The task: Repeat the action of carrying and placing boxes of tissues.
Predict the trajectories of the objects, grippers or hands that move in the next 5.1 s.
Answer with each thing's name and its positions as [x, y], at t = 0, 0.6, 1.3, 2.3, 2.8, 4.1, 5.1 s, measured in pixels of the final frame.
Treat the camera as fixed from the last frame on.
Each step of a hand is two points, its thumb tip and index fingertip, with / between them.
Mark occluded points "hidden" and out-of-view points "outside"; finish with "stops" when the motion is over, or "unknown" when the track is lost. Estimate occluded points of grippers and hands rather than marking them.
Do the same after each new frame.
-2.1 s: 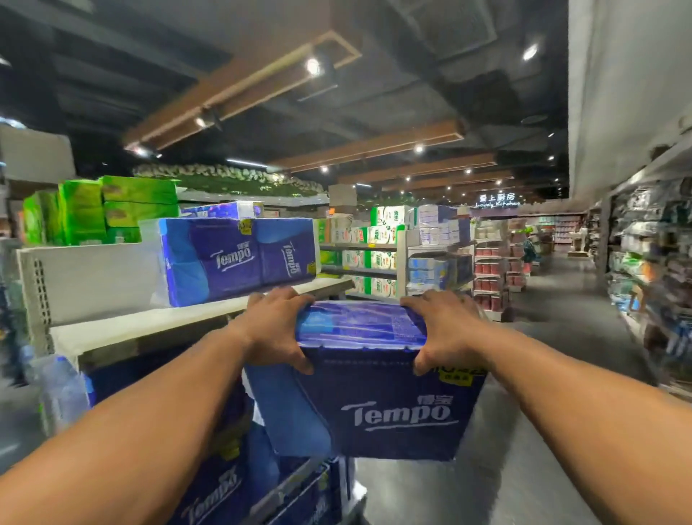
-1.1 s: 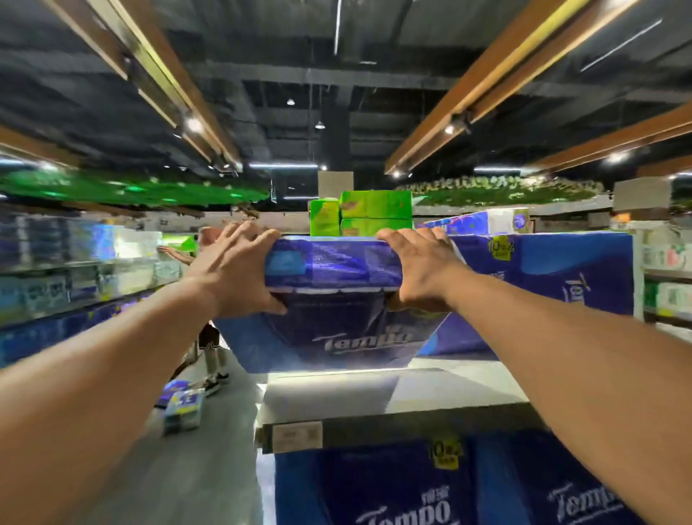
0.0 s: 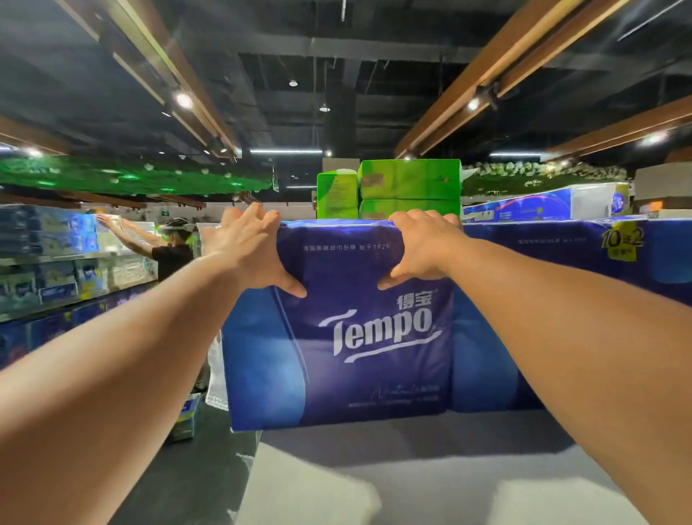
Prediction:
blue Tempo tissue pack: [339, 325] [337, 325] [378, 342] [378, 342] hidden hidden hidden
left hand: [311, 303]/[274, 238] [308, 302]/[287, 217] [285, 382]/[262, 277] unknown
right hand: [374, 289]/[391, 223] [364, 283]/[388, 218] [410, 367]/[429, 281] unknown

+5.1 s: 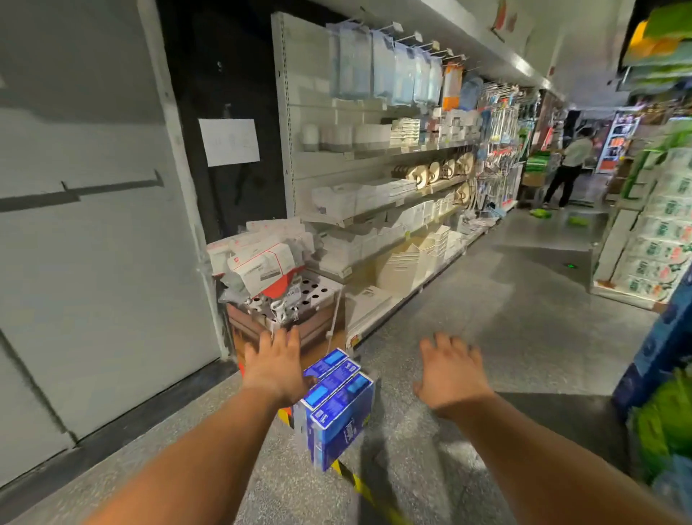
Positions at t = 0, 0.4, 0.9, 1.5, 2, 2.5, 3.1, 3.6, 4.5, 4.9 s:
blue Tempo tissue pack: [342, 422] [342, 422] [342, 422] [342, 422] [342, 422] [338, 415] [340, 420] [352, 370] [351, 288] [309, 339]
left hand: [321, 371]/[294, 321] [358, 318]/[332, 288] [360, 313]/[331, 294] [368, 338]/[340, 327] [352, 376]/[328, 366] [350, 415]/[325, 400] [343, 420]/[326, 403] [353, 356]/[332, 340] [381, 268]/[349, 240] [359, 316]/[312, 279]
right hand: [416, 379]/[421, 342] [430, 325]/[431, 295] [409, 306]/[402, 285] [399, 326]/[389, 312] [375, 362]/[368, 349] [362, 401]/[350, 380] [368, 396]/[349, 379] [379, 335]/[358, 318] [394, 245]/[366, 219] [359, 275]/[322, 245]

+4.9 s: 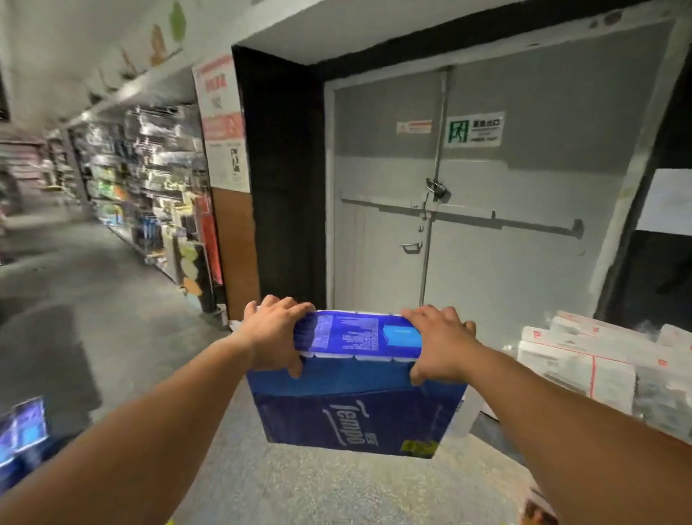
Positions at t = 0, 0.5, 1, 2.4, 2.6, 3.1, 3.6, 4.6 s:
blue Tempo tissue pack: [355, 384] [214, 338] [148, 296] outside outside outside outside outside
left hand: [306, 368]/[316, 306] [159, 325]/[170, 276] [103, 284]/[98, 250] outside outside outside outside outside
right hand: [402, 377]/[400, 312] [241, 318]/[244, 273] [175, 272]/[164, 240] [25, 210]/[0, 188] [8, 198]/outside outside outside outside

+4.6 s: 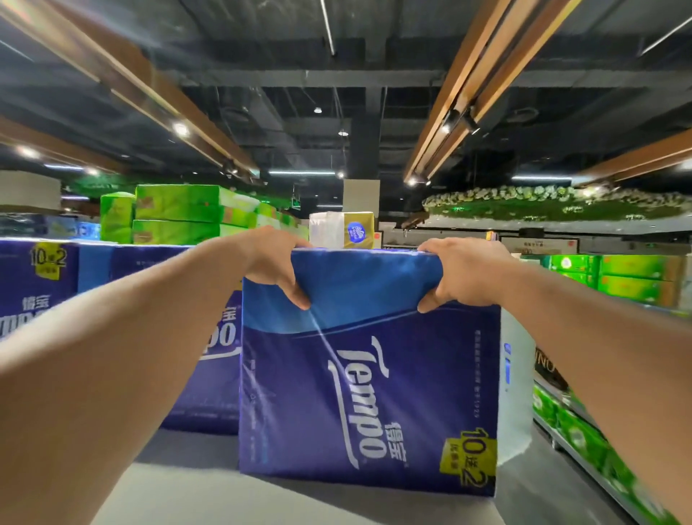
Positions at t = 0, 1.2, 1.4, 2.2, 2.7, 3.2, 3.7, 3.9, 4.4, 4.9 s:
blue Tempo tissue pack: [370, 370] [273, 516] [273, 516] hidden hidden hidden hidden hidden hidden hidden
left hand: [309, 310]/[319, 271] outside unknown
right hand: [413, 311]/[418, 255] [58, 457]/[86, 358] outside unknown

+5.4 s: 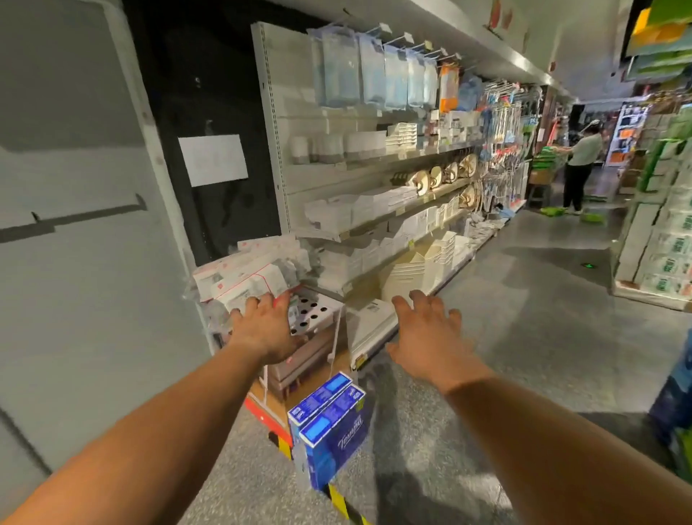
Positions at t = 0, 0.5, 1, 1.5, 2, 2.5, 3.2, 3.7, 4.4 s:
blue Tempo tissue pack: [335, 436] [335, 436] [335, 436] [335, 436] [335, 436] [330, 432] [335, 435] [325, 379] [336, 276]
left hand: [312, 332]/[287, 288] [374, 334]/[341, 306] [380, 339]/[347, 322] [372, 349]/[339, 341] [358, 385]/[329, 377] [339, 430]/[310, 418] [339, 430]/[314, 420] [326, 364]/[301, 351] [350, 250]/[319, 226]
right hand: [388, 339]/[397, 296] [422, 324]/[414, 290] [416, 325]/[403, 297] [402, 330]/[386, 312] [374, 370]/[360, 351] [356, 410]/[345, 388] [354, 409]/[340, 389] [348, 342]/[330, 324] [373, 231]/[350, 210]

